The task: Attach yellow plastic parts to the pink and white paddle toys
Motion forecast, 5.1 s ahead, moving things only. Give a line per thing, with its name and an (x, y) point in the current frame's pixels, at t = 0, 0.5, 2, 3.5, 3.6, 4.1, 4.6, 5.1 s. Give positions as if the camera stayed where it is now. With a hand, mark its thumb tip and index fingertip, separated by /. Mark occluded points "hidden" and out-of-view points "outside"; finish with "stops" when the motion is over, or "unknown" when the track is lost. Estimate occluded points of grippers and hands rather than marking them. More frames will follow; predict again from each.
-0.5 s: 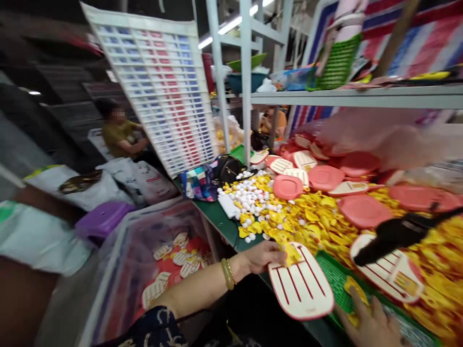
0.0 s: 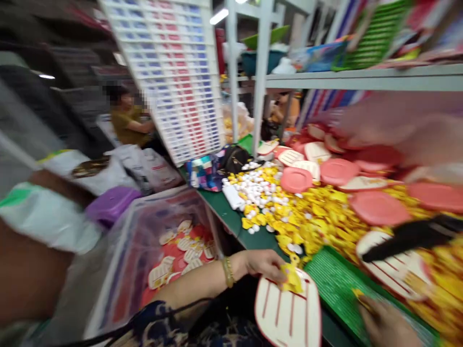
pink and white paddle toy: (288, 308) outside outside outside outside outside outside outside
yellow plastic shell half: (359, 296) hidden outside (384, 337) (374, 332) (369, 335) (370, 341) outside
left hand: (287, 285)/(289, 285) (345, 342)/(339, 345) (369, 340)/(356, 327) outside outside outside outside outside
right hand: (368, 306)/(368, 305) (323, 328)/(319, 291) outside (400, 331)/(368, 316) (391, 328)/(363, 323) (379, 336)/outside (384, 343)/outside outside

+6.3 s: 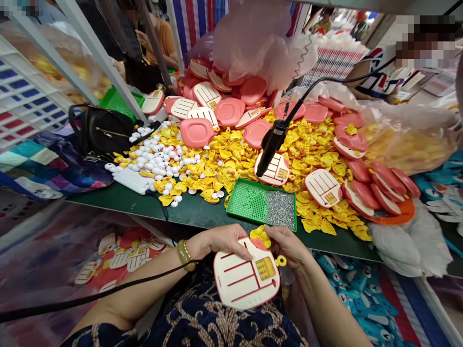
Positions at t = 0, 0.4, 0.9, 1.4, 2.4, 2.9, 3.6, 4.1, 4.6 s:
pink and white paddle toy: (246, 276) (245, 277) (245, 260) (259, 290) (247, 278) (245, 277) (239, 278) (207, 274) (194, 274)
yellow plastic shell half: (260, 235) (259, 234) (276, 225) (265, 228) (268, 241) (266, 242) (256, 240) (217, 237) (200, 233)
left hand: (252, 264)/(250, 259) (250, 265)/(250, 260) (253, 251)/(249, 247) (264, 266)/(262, 231) (254, 265)/(245, 248) (250, 265)/(242, 249) (241, 262)/(235, 248) (208, 256)/(222, 242) (195, 252)/(207, 240)
right hand: (263, 228)/(259, 239) (263, 232)/(258, 237) (273, 222)/(271, 224) (267, 228)/(261, 229) (274, 245)/(268, 251) (272, 248)/(264, 250) (259, 250)/(256, 245) (226, 237)/(223, 234) (223, 193)/(225, 185)

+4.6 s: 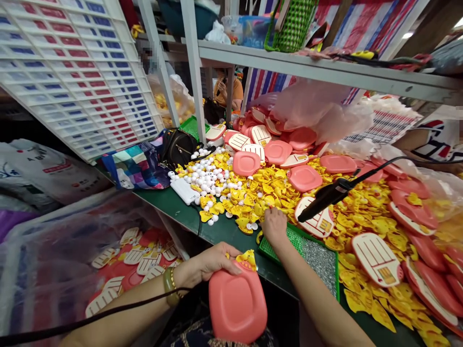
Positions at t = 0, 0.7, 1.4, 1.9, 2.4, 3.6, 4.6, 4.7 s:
pink and white paddle toy: (237, 302) (271, 301) (285, 297) (292, 316) (288, 320) (279, 293) (251, 285) (244, 280)
yellow plastic shell half: (247, 258) (277, 254) (289, 255) (298, 275) hidden hidden hidden hidden
yellow plastic cover piece: hidden hidden (300, 247) (300, 274) (299, 279) (292, 268) (256, 255) (248, 248)
left hand: (243, 277)/(251, 269) (274, 274)/(277, 268) (288, 276)/(289, 269) (300, 295)/(306, 285) (298, 300)/(300, 296) (299, 275)/(281, 276) (259, 259)/(252, 266) (249, 253)/(243, 260)
right hand: (261, 221)/(264, 214) (288, 255)/(281, 234) (303, 251)/(298, 243) (307, 285)/(304, 270) (309, 291)/(310, 278) (337, 282)/(348, 274) unknown

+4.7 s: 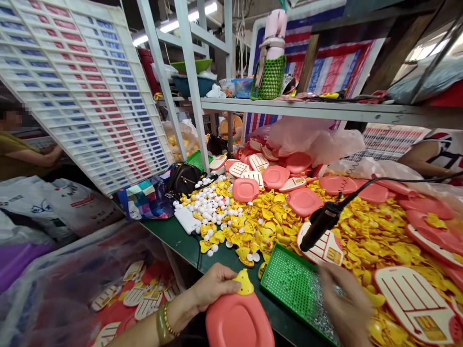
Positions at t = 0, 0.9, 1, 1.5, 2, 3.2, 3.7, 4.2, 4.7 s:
pink and white paddle toy: (239, 323) (264, 335) (270, 324) (275, 326) (268, 317) (259, 306) (257, 306) (256, 326) outside
yellow plastic cover piece: (244, 282) (260, 325) (275, 334) outside outside outside outside (283, 338) (273, 316)
white plastic eyes piece: hidden (269, 281) (289, 302) outside outside (298, 342) (294, 339) (286, 328) (275, 308)
left hand: (243, 288)/(240, 298) (262, 341)/(267, 326) outside/(286, 312) outside outside/(308, 343) (278, 346)/(298, 325) (275, 343)/(292, 317) (277, 342)/(287, 312) (276, 338)/(276, 327)
right hand: (322, 275)/(324, 260) (281, 280)/(275, 275) (299, 304)/(291, 293) outside/(317, 339) outside outside/(290, 327) (302, 344)/(283, 324) outside/(284, 316) (280, 323)/(273, 299)

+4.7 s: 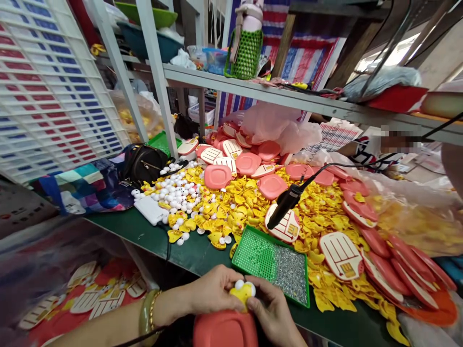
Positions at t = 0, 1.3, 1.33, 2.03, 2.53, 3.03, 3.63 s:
pink and white paddle toy: (225, 329) (220, 289) (222, 283) (215, 283) (202, 292) (200, 271) (215, 256)
yellow plastic cover piece: (242, 294) (230, 250) (229, 246) (223, 246) (201, 250) (198, 241) hidden
white plastic eyes piece: (245, 286) (236, 247) (234, 244) (229, 244) (207, 244) (202, 237) hidden
green tray of screws: (271, 265) (262, 267) (262, 267) (269, 274) (269, 274) (268, 272) (270, 290)
pink and white paddle toy: (283, 223) (283, 223) (283, 223) (270, 217) (268, 221) stops
left hand: (245, 313)/(245, 303) (226, 253)/(228, 251) (226, 251)/(228, 248) (218, 249)/(223, 246) (199, 253)/(199, 250) (199, 245)/(198, 245) (209, 230)/(206, 230)
right hand: (248, 299)/(242, 280) (279, 258)/(285, 259) (278, 255)/(284, 260) (278, 239)/(277, 235) (319, 294)/(318, 291) (279, 257)/(289, 257) (251, 268)/(264, 265)

